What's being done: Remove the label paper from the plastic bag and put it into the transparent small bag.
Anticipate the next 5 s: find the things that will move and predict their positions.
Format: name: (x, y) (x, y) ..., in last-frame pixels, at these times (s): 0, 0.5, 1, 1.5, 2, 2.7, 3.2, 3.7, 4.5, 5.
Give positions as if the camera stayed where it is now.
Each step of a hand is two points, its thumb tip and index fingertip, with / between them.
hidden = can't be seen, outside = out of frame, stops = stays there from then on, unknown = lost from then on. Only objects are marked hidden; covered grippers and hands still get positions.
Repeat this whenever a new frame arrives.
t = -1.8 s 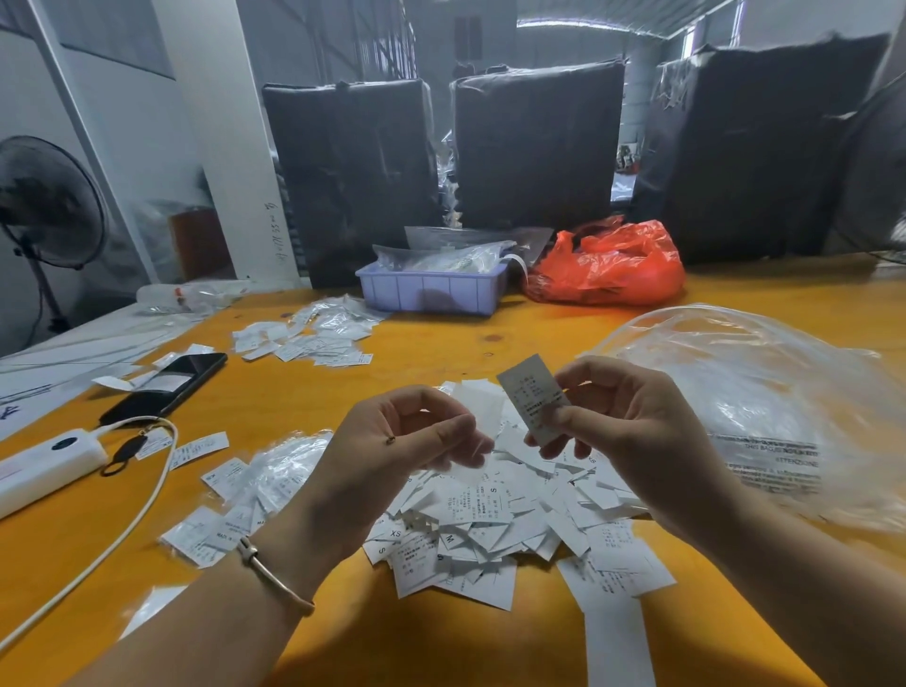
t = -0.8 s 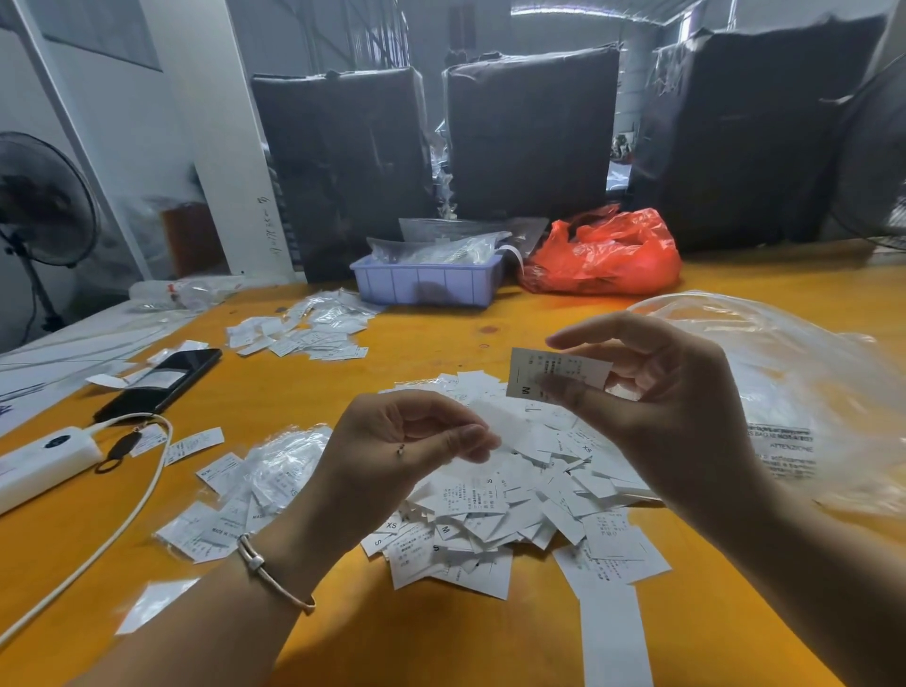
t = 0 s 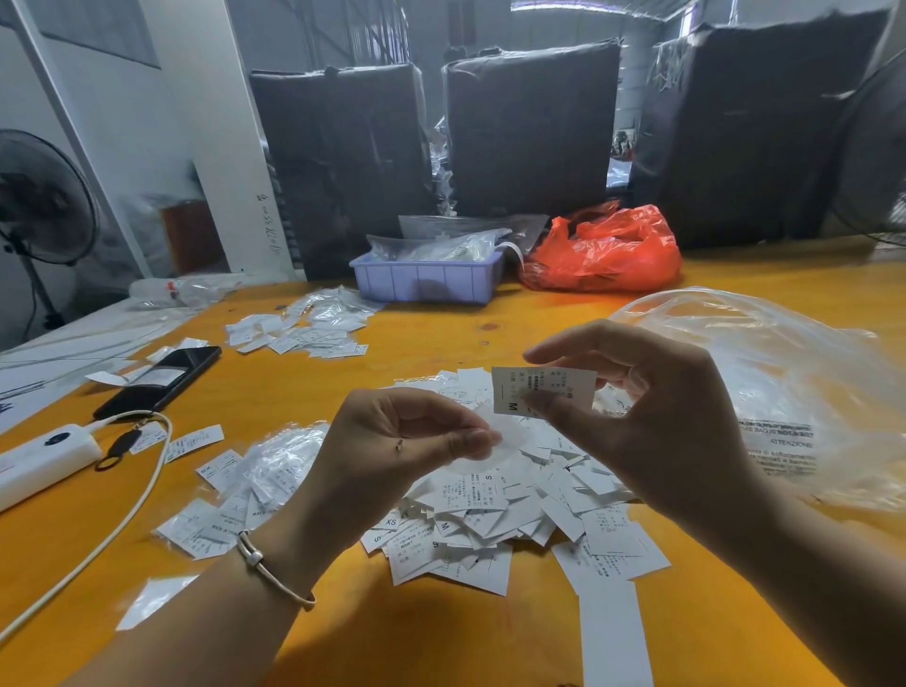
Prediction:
white printed paper label: (544, 391) (527, 432) (491, 402) (473, 432) (460, 444) hidden hidden hidden hidden hidden
small transparent bag: (503, 431) (499, 440) (486, 409) (473, 432) (463, 442) (327, 458) hidden hidden hidden hidden
small transparent bag: hidden hidden hidden hidden hidden hidden hidden (518, 416) (445, 414) (457, 403)
left hand: (487, 440)/(488, 425) (487, 437)/(493, 436) (469, 414)/(475, 413) (479, 420)/(487, 420) (481, 419)/(481, 422) (328, 435)/(329, 423) (364, 453)/(407, 482) (492, 431)/(489, 384) (444, 390)/(427, 425) (446, 404)/(443, 406)
right hand: (525, 400)/(526, 360) (518, 414)/(506, 408) (527, 402)/(518, 380) (509, 418)/(497, 398) (497, 432)/(505, 428) (674, 394)/(681, 376) (683, 364)/(687, 370) (544, 369)/(549, 374) (455, 505)/(459, 459) (478, 484)/(485, 475)

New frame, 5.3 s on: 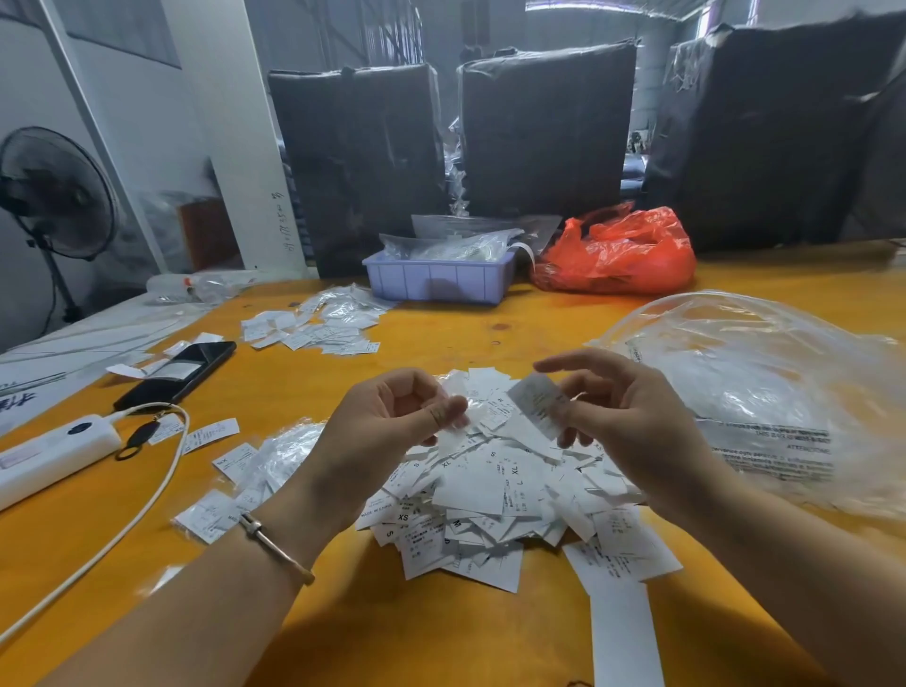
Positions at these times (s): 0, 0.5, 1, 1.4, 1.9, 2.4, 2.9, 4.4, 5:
white printed paper label: (541, 404) (514, 468) (517, 464) (543, 434) (559, 375) (575, 363) (567, 371) (516, 436) (472, 433)
small transparent bag: (478, 411) (489, 432) (496, 449) (502, 427) (500, 423) (501, 420) (503, 420) (510, 441) (473, 433)
left hand: (468, 400)/(454, 412) (482, 408)/(494, 417) (494, 424)/(488, 441) (490, 448)/(484, 442) (500, 440)/(498, 445) (495, 427)/(496, 432) (500, 429)/(498, 433) (503, 431)/(512, 439) (482, 407)/(491, 413)
right hand: (550, 412)/(534, 381) (494, 448)/(487, 455) (495, 434)/(500, 448) (522, 414)/(518, 425) (556, 381)/(551, 323) (552, 368)/(564, 308) (545, 374)/(555, 321) (530, 398)/(491, 357) (502, 427)/(484, 373)

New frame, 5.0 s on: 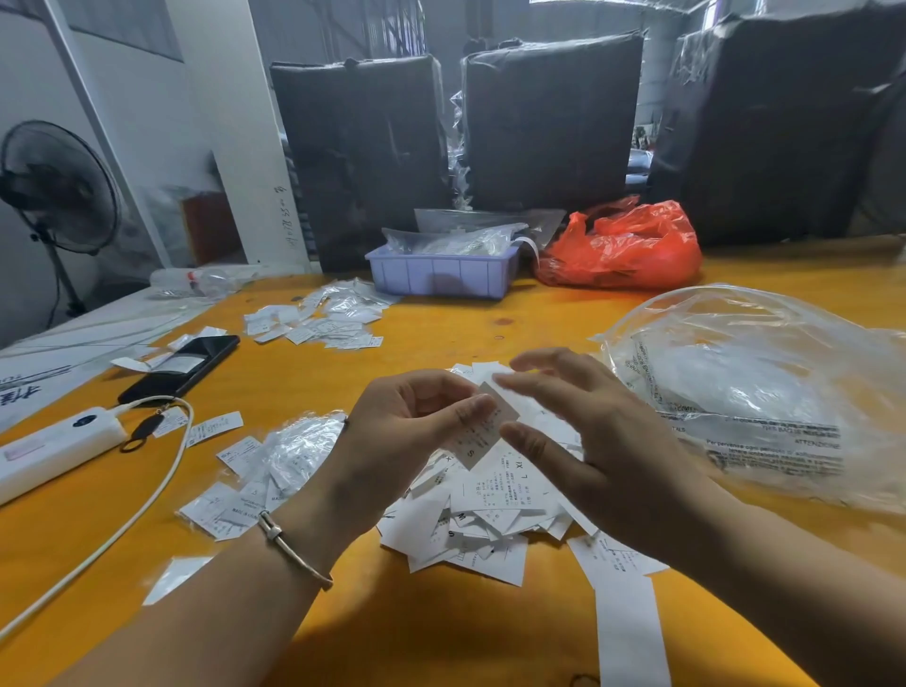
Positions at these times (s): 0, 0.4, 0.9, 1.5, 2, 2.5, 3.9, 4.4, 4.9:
white printed paper label: (478, 426) (482, 443) (337, 439) hidden hidden hidden hidden hidden hidden
small transparent bag: (478, 426) (484, 440) (340, 440) hidden hidden hidden hidden hidden hidden
small transparent bag: hidden hidden hidden hidden hidden (524, 423) (472, 408) (466, 411) (473, 417)
left hand: (487, 400)/(496, 406) (497, 413)/(503, 415) (368, 401)/(370, 407) (388, 405)/(383, 399) (459, 431)/(464, 433) (509, 422)/(500, 379) (460, 423)/(462, 400) (466, 412)/(457, 413) (478, 418)/(475, 403)
right hand: (508, 420)/(489, 366) (511, 416)/(514, 419) (604, 364)/(602, 371) (715, 380)/(702, 390) (672, 362)/(700, 370) (537, 409)/(545, 403) (612, 384)/(614, 377) (487, 507)/(487, 465) (495, 508)/(487, 456)

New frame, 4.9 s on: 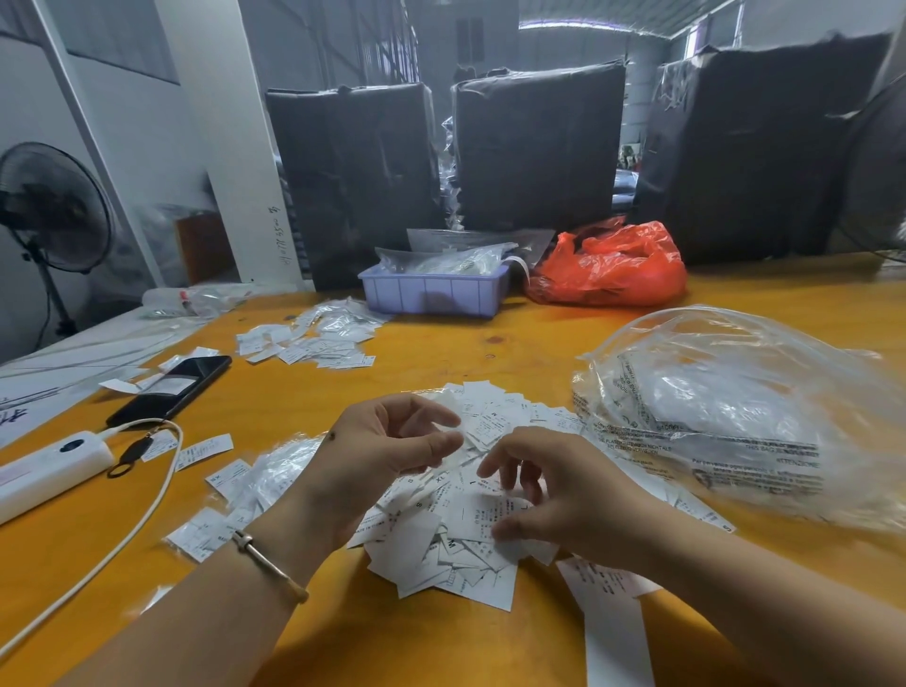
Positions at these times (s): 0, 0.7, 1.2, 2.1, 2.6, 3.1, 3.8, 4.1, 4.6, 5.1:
white printed paper label: (493, 516) (524, 448) (577, 390) (554, 407) (545, 427) (534, 447) (481, 463) (471, 459) (463, 489) (393, 452)
small transparent bag: (462, 439) (466, 445) (477, 434) (481, 434) (484, 447) (496, 461) (481, 463) (474, 458) (466, 483) (393, 452)
left hand: (466, 441)/(463, 424) (466, 466)/(470, 430) (472, 458)/(468, 430) (483, 449)/(474, 421) (484, 452)/(479, 425) (493, 460)/(491, 444) (490, 453)/(483, 446) (494, 452)/(483, 441) (490, 453)/(486, 445) (409, 412)/(399, 420)
right hand: (484, 530)/(476, 478) (512, 452)/(533, 460) (550, 398)/(558, 324) (525, 421)/(514, 378) (515, 433)/(499, 405) (521, 451)/(483, 410) (500, 447)/(512, 432) (509, 443)/(514, 412) (496, 452)/(480, 442) (529, 438)/(527, 412)

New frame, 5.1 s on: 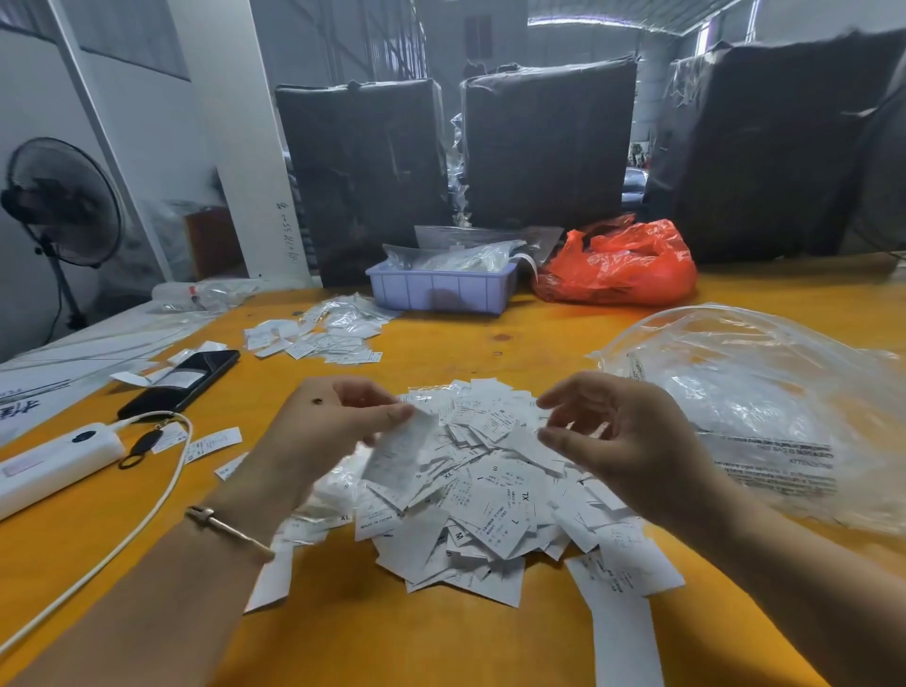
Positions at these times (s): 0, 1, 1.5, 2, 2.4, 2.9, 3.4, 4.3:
white printed paper label: (532, 448) (532, 451) (521, 409) (476, 435) (476, 439) (486, 442) (507, 466) (532, 419)
small transparent bag: hidden hidden hidden hidden hidden (605, 381) (533, 459) (504, 423)
left hand: (417, 408)/(407, 416) (457, 438)/(457, 441) (487, 427)/(488, 407) (463, 444)/(468, 435) (465, 443)/(474, 432) (489, 441)/(483, 444) (497, 465)/(502, 467) (492, 452)/(491, 411)
right hand: (537, 435)/(536, 410) (536, 436)/(542, 452) (536, 427)/(535, 418) (684, 364)/(671, 360) (683, 411)/(680, 405) (608, 365)/(611, 373) (520, 447)/(504, 407) (531, 414)/(513, 422)

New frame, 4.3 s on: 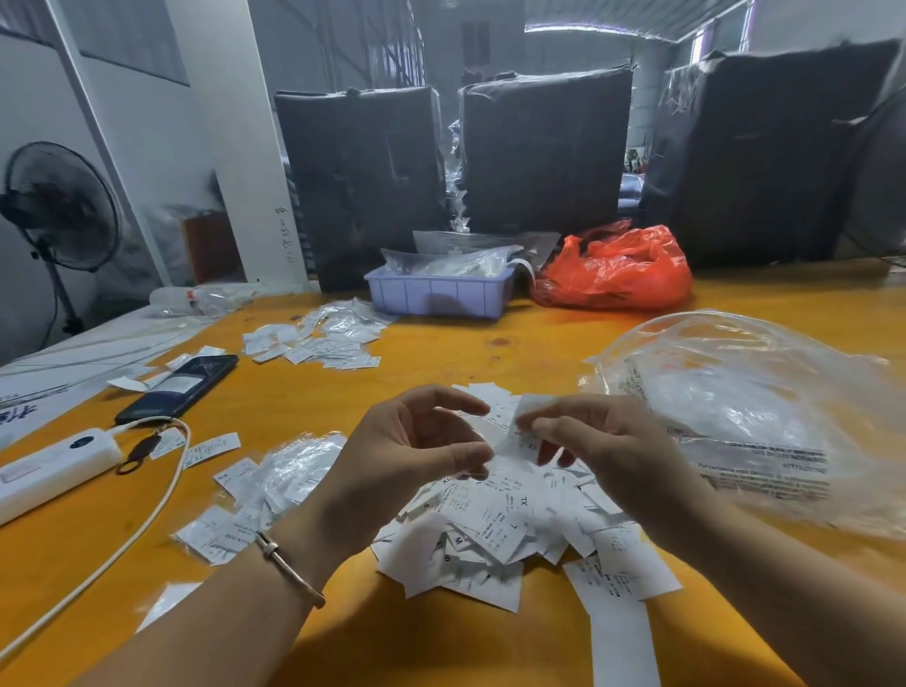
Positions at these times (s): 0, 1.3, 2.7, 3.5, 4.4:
white printed paper label: (531, 424) (552, 404) (543, 400) (521, 437) (495, 473)
small transparent bag: (503, 428) (495, 431) (514, 464) (515, 444) (495, 468)
left hand: (491, 457)/(490, 416) (494, 455)/(485, 449) (508, 478)/(509, 467) (501, 451)/(506, 461) (496, 445)/(501, 455)
right hand: (530, 419)/(512, 427) (560, 427)/(544, 358) (542, 399)/(539, 356) (538, 400)/(513, 348) (512, 442)/(502, 407)

